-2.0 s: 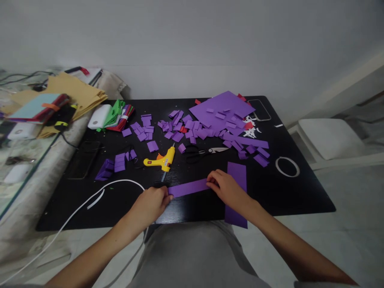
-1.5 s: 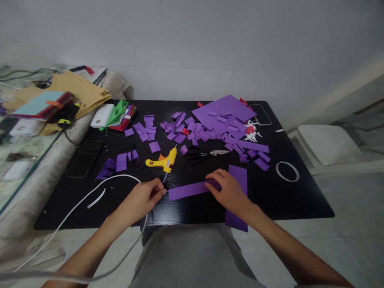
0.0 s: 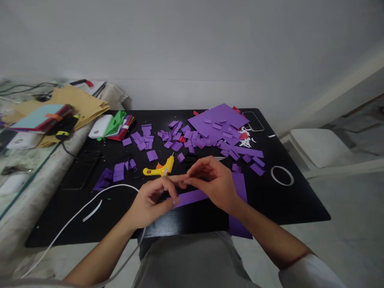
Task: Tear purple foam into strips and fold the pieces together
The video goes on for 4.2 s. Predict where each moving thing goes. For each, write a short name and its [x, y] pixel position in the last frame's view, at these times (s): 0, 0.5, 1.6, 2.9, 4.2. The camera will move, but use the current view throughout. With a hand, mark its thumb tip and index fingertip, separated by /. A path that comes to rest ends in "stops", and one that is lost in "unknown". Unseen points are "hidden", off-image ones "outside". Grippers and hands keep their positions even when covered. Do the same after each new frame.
left hand: [178, 199]/[175, 200] [178, 202]/[176, 204] [170, 191]/[165, 186] [172, 193]/[167, 181] [182, 199]/[192, 195]
right hand: [184, 182]/[193, 170] [182, 190]/[191, 179] [184, 187]/[189, 178] [183, 190]/[187, 180] [193, 184]/[198, 180]

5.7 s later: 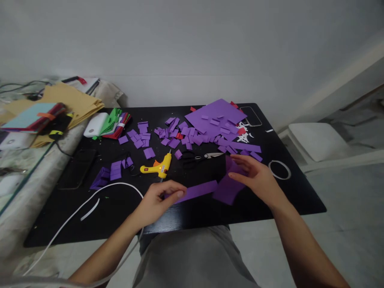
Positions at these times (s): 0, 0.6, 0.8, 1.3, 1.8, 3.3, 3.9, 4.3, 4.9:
wide purple foam strip: [230, 183] [180, 139] [175, 141] [171, 155] [172, 161] [158, 159] [157, 159] [159, 159] [160, 159]
left hand: [184, 191]/[187, 190] [177, 120]/[187, 117] [175, 119]/[186, 125] [175, 122]/[191, 130] [189, 137]/[196, 140] [181, 132]/[176, 135] [181, 137]/[176, 139] [183, 137]/[178, 141] [183, 139]/[177, 141]
right hand: [228, 174]/[229, 158] [187, 127]/[175, 114] [187, 132]/[177, 114] [185, 132]/[183, 112] [187, 128]/[189, 117] [178, 139]/[179, 127] [181, 139]/[180, 135] [180, 141]/[179, 135] [181, 142]/[180, 138]

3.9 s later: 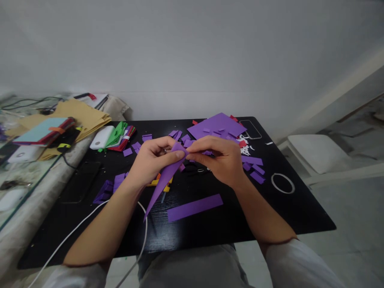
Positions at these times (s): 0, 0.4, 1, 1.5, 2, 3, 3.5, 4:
wide purple foam strip: [166, 177] [167, 176] [168, 176] [172, 171] [172, 173] [171, 172] [177, 166] [179, 165]
left hand: [187, 154]/[182, 154] [188, 154]/[183, 157] [188, 156]/[183, 157] [187, 158]/[183, 155] [187, 158]/[183, 156] [186, 153]/[182, 155] [182, 146]/[179, 149] [183, 146]/[180, 149]

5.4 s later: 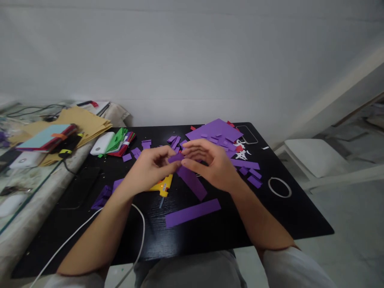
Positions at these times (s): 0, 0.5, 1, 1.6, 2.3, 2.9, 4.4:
wide purple foam strip: [190, 178] [188, 184] [189, 194] [190, 195] [192, 193] [193, 191] [193, 190]
left hand: [180, 164]/[174, 166] [183, 161]/[177, 165] [185, 163]/[179, 166] [185, 162]/[180, 167] [181, 165]/[181, 161] stops
right hand: [183, 162]/[184, 146] [181, 157]/[187, 151] [181, 157]/[186, 151] [181, 158]/[187, 152] [180, 163]/[186, 156] stops

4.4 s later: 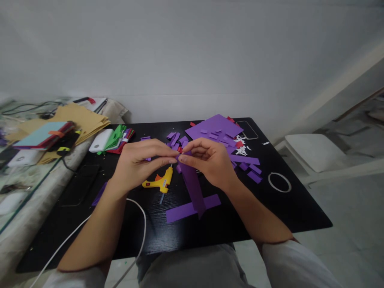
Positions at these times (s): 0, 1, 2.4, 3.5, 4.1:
wide purple foam strip: [193, 186] [192, 183] [192, 172] [167, 146] [170, 151]
left hand: [177, 160]/[181, 157] [175, 155]/[173, 159] [175, 145]/[173, 149] [142, 132]/[139, 134] [162, 139]/[165, 142]
right hand: [177, 161]/[183, 152] [177, 158]/[182, 149] [176, 156]/[176, 160] [197, 147]/[200, 155] [182, 159]/[175, 155]

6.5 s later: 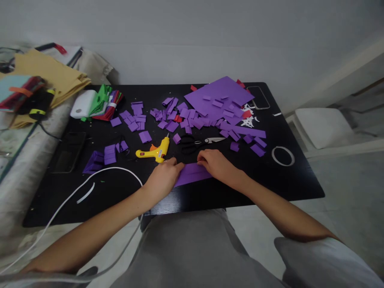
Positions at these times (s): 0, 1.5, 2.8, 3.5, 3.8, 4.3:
left hand: [178, 169]/[182, 171] [176, 184]/[190, 168] [160, 189]/[173, 177] [174, 188]/[182, 179] stops
right hand: [199, 162]/[198, 164] [219, 176]/[215, 169] [201, 177]/[195, 169] [188, 173]/[189, 174] [192, 172]/[193, 175] [219, 167]/[220, 169]

